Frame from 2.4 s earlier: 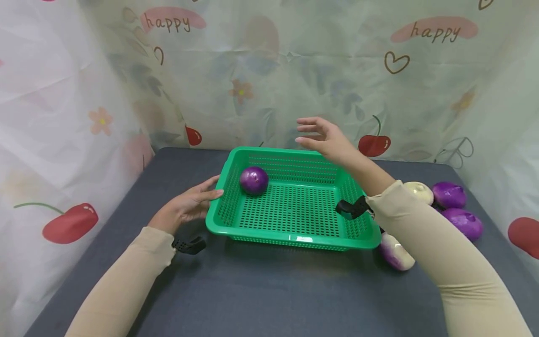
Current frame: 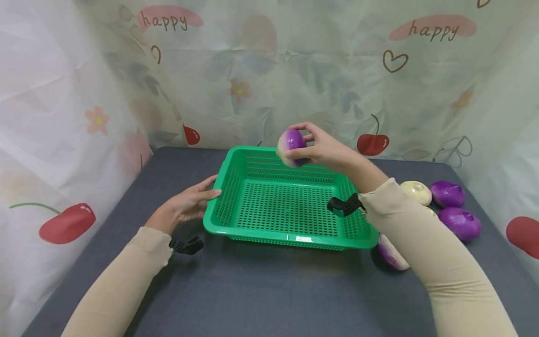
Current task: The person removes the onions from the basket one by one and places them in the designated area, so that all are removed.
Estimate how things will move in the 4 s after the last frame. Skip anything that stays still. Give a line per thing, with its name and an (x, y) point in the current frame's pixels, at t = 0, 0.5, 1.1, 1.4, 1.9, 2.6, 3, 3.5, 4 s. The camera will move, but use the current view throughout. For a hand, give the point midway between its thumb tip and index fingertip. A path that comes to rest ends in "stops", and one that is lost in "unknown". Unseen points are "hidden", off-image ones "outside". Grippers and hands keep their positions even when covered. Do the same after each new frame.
purple and white onion: (292, 148) (381, 127) (457, 179) (450, 214) (452, 247) (437, 256) (435, 254) (435, 253) hidden
right hand: (289, 145) (381, 125) (456, 178) (447, 210) (446, 241) (436, 253) (434, 254) (431, 254) unknown

